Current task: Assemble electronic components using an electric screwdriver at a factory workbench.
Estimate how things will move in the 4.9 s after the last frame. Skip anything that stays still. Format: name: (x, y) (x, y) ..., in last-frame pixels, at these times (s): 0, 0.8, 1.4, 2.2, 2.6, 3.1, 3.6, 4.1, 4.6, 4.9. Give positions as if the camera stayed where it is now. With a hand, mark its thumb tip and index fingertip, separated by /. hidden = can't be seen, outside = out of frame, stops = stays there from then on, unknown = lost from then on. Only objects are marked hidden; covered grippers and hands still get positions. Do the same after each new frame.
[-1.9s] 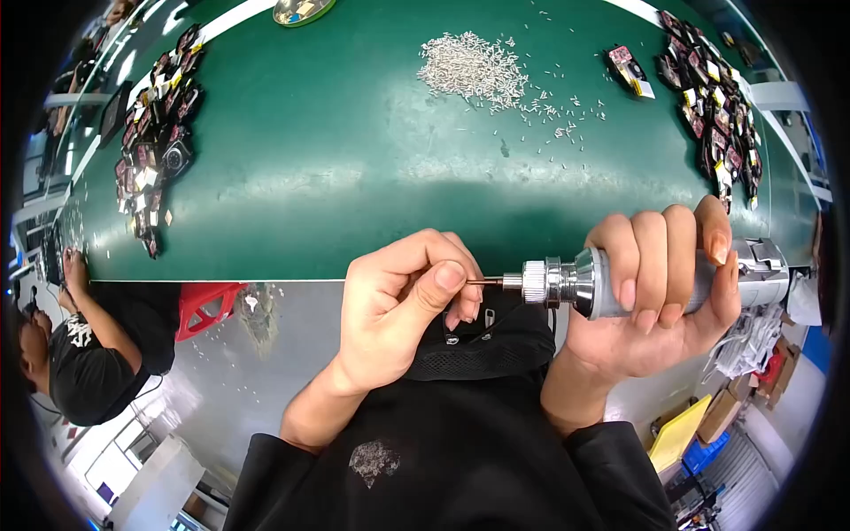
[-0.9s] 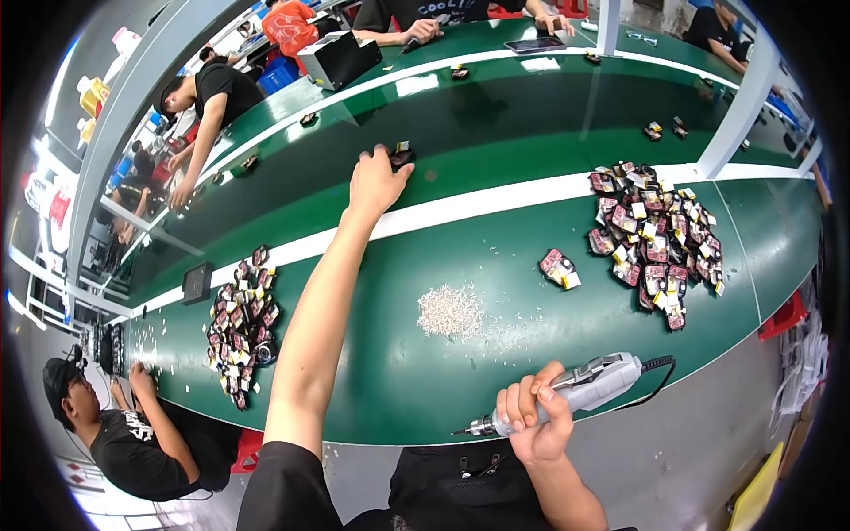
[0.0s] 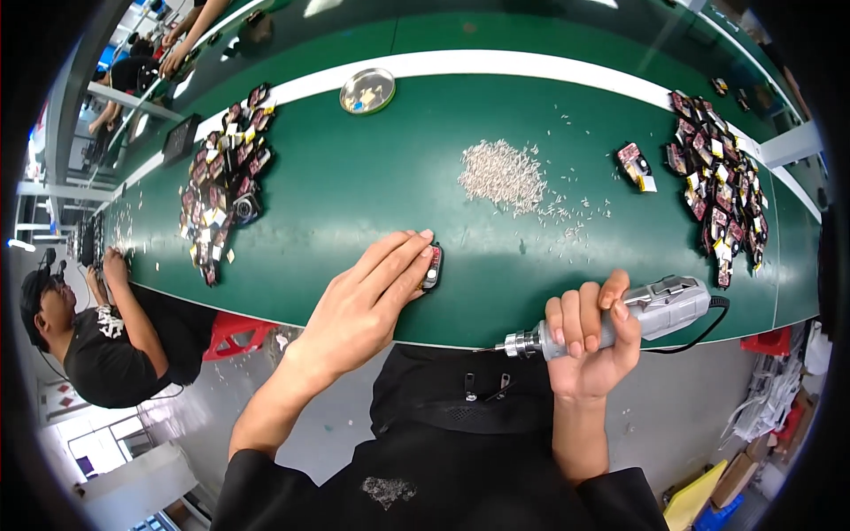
grey electric screwdriver: (618, 320) (541, 363) (594, 355) (539, 307) (568, 312) (628, 337) (628, 328) (629, 334) (640, 363) (630, 368)
black watch case with red circuit board: (432, 265) (480, 317) (479, 327) (479, 326) (475, 322) hidden hidden hidden hidden hidden
left hand: (407, 293)/(429, 254) (450, 335)/(468, 308) (437, 350)/(458, 316) (448, 348)/(459, 316) (448, 340)/(465, 311) (203, 197)/(195, 178) (445, 173)/(454, 156) (430, 170)/(429, 172) (485, 350)/(485, 351) (483, 357)/(488, 364)
right hand: (621, 301)/(611, 303) (499, 352)/(499, 346) (641, 348)/(613, 342) (563, 281)/(551, 301) (520, 334)/(532, 312) (628, 322)/(618, 321) (622, 316)/(612, 320) (625, 321)/(612, 326) (704, 349)/(692, 339) (698, 356)/(686, 346)

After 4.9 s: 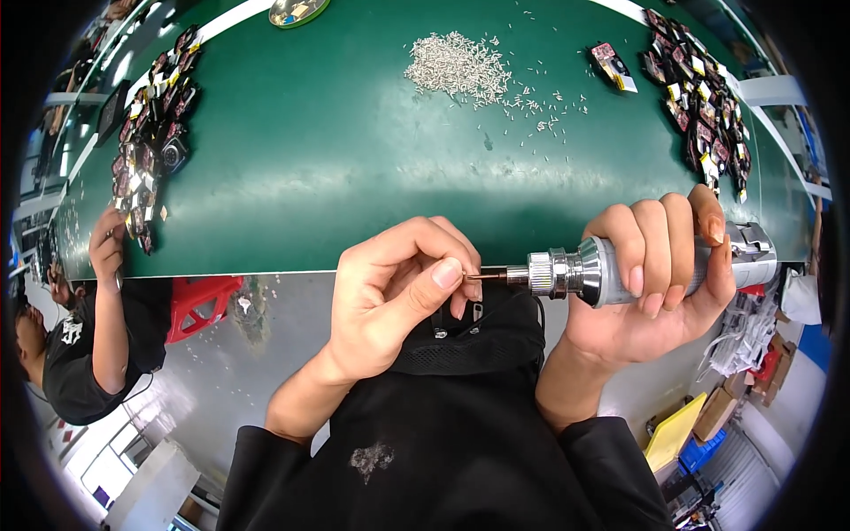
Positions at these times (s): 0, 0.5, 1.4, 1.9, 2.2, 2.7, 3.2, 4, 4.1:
grey electric screwdriver: (651, 268) (659, 265) (708, 308) (624, 271) (542, 277) (518, 275) (603, 260) (527, 179) (508, 167)
black watch case with red circuit board: (610, 65) (610, 65) (494, 144) (409, 212) (407, 219) (435, 228) (439, 240) stops
left hand: (457, 264)/(464, 276) (470, 260)/(466, 268) (600, 78)/(594, 48) (372, 241)/(404, 190) (383, 247)/(403, 203) (403, 252)/(416, 214) (404, 271)/(418, 224) stops
right hand: (732, 252)/(716, 238) (728, 254)/(714, 239) (727, 292)/(718, 292) (643, 243)/(633, 244) (527, 261)/(514, 260) (465, 269)/(463, 263) (676, 231)/(626, 228) (568, 122)/(541, 165) (523, 113)/(513, 153)

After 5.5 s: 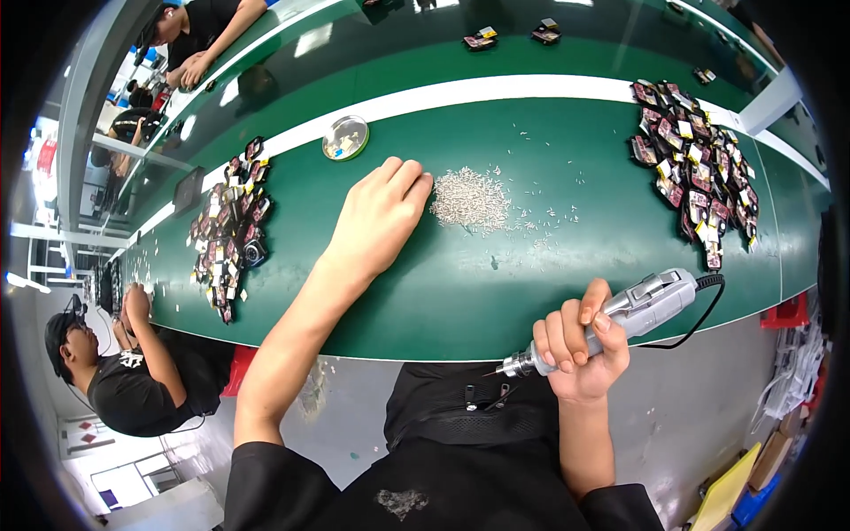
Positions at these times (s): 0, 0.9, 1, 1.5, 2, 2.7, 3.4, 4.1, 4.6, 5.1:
grey electric screwdriver: (608, 325) (602, 330) (603, 330) (607, 326) (604, 316) (620, 324) (612, 357) (597, 320) (576, 325) (572, 331)
black watch case with red circuit board: (479, 40) (479, 40) (479, 40) (479, 40) (479, 40) (479, 40) (479, 40) (479, 40) (367, 60) (409, 286)
left hand: (413, 194)/(424, 177) (416, 200)/(429, 187) (416, 201)/(430, 186) (436, 208)/(437, 196) (434, 191)/(440, 175) (438, 309)/(434, 307) (465, 358)/(481, 368) (347, 119)/(350, 112) (373, 70)/(367, 54) (399, 310)/(415, 271)
right hand: (601, 316)/(592, 318) (601, 317)/(591, 323) (600, 317)/(590, 322) (606, 314)/(594, 317) (597, 301)/(589, 303) (630, 301)/(617, 303) (677, 336)/(659, 325) (604, 291)/(594, 297) (559, 317)/(555, 318) (567, 316)/(559, 314)

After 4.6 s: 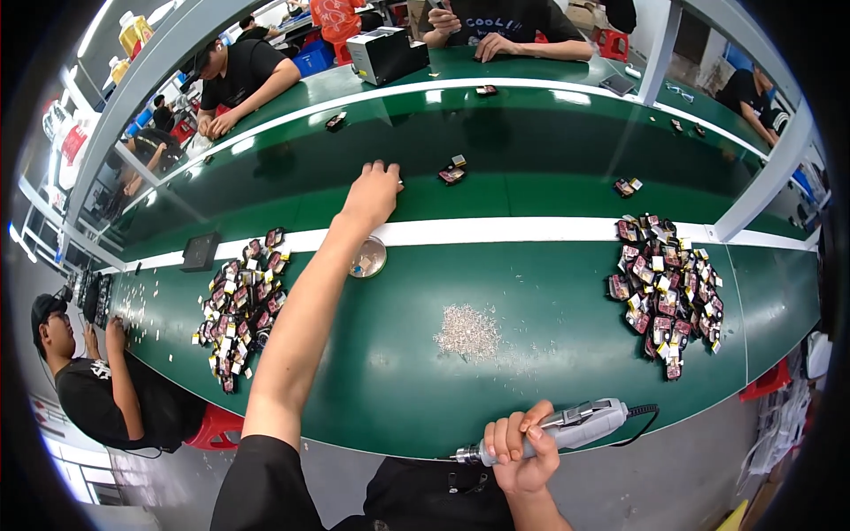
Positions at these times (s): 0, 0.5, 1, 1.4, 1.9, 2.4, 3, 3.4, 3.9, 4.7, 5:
grey electric screwdriver: (547, 433) (543, 438) (491, 469) (501, 463) (522, 434) (501, 432) (517, 441) (558, 431) (564, 428) (563, 430) (561, 440)
black watch case with red circuit board: (397, 185) (421, 397) (442, 427) (458, 437) (460, 442) (465, 444) (456, 439) hidden hidden hidden hidden
left hand: (396, 185)/(393, 168) (399, 411)/(418, 383) (423, 431)/(434, 411) (432, 447)/(444, 426) (428, 455)/(445, 433) (432, 457)/(449, 434) (430, 457)/(441, 433) (244, 310)/(234, 284) (439, 305)/(448, 295) (409, 372)/(413, 373) (436, 422)/(443, 416)
right hand: (534, 427)/(531, 427) (540, 427)/(534, 425) (474, 466)/(471, 462) (487, 459)/(481, 455) (566, 415)/(532, 419) (527, 416)/(508, 426) (501, 455)/(501, 434) (547, 428)/(542, 428) (555, 422)/(548, 424) (560, 420)/(550, 425) (575, 420)/(565, 424)

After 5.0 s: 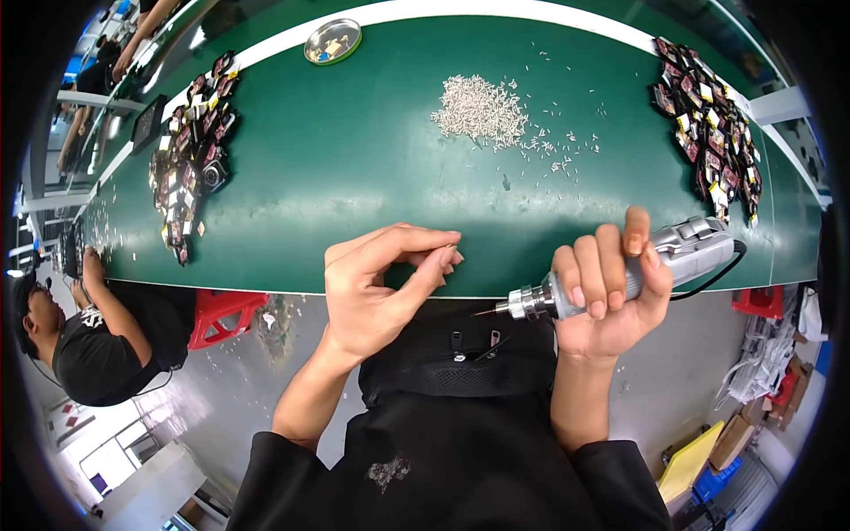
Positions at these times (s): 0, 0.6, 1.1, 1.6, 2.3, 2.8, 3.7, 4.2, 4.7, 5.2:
grey electric screwdriver: (628, 275) (627, 290) (627, 287) (619, 256) (606, 267) (583, 279) (541, 312) (629, 276) (593, 242) (601, 194)
black watch case with red circuit board: outside outside outside outside (274, 7) (422, 208) (476, 259) (477, 270) (480, 273) (479, 263)
left hand: (440, 246)/(450, 235) (460, 293)/(478, 303) (477, 292)/(470, 299) (267, 56)/(271, 56) (272, 17)/(267, 5) (398, 244)/(426, 197) (453, 277)/(463, 251) (446, 300)/(460, 260) (443, 302)/(459, 262) (445, 294)/(464, 253)
right hand: (647, 246)/(635, 250) (703, 262)/(686, 258) (683, 262)/(662, 254) (630, 226)/(615, 233) (597, 248)/(587, 247) (580, 260)/(572, 263) (493, 303)/(488, 296) (722, 253)/(667, 258) (653, 201)/(608, 227) (558, 190)/(563, 209)

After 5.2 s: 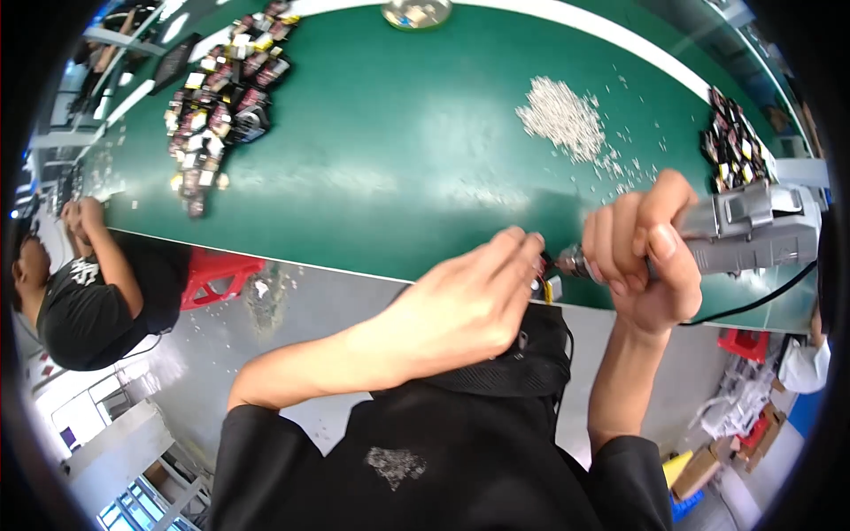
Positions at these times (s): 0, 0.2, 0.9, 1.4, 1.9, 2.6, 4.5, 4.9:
grey electric screwdriver: (691, 240) (711, 275) (667, 295) (667, 298) (669, 298) (682, 307) (693, 306) (659, 295)
black watch case with red circuit board: (541, 272) (476, 246) hidden hidden hidden hidden hidden hidden
left hand: (500, 297)/(527, 260) (453, 270)/(474, 225) (505, 104)/(518, 83) (517, 88)/(521, 80) (510, 90)/(510, 84) (510, 273)/(514, 269) (526, 249)/(535, 245) outside
right hand: (665, 231)/(653, 243) (723, 274)/(701, 258) (658, 282)/(651, 283) (659, 288)/(649, 290) (661, 287)/(652, 289) (714, 293)/(709, 290) (740, 297)/(730, 287) (665, 273)/(656, 276)

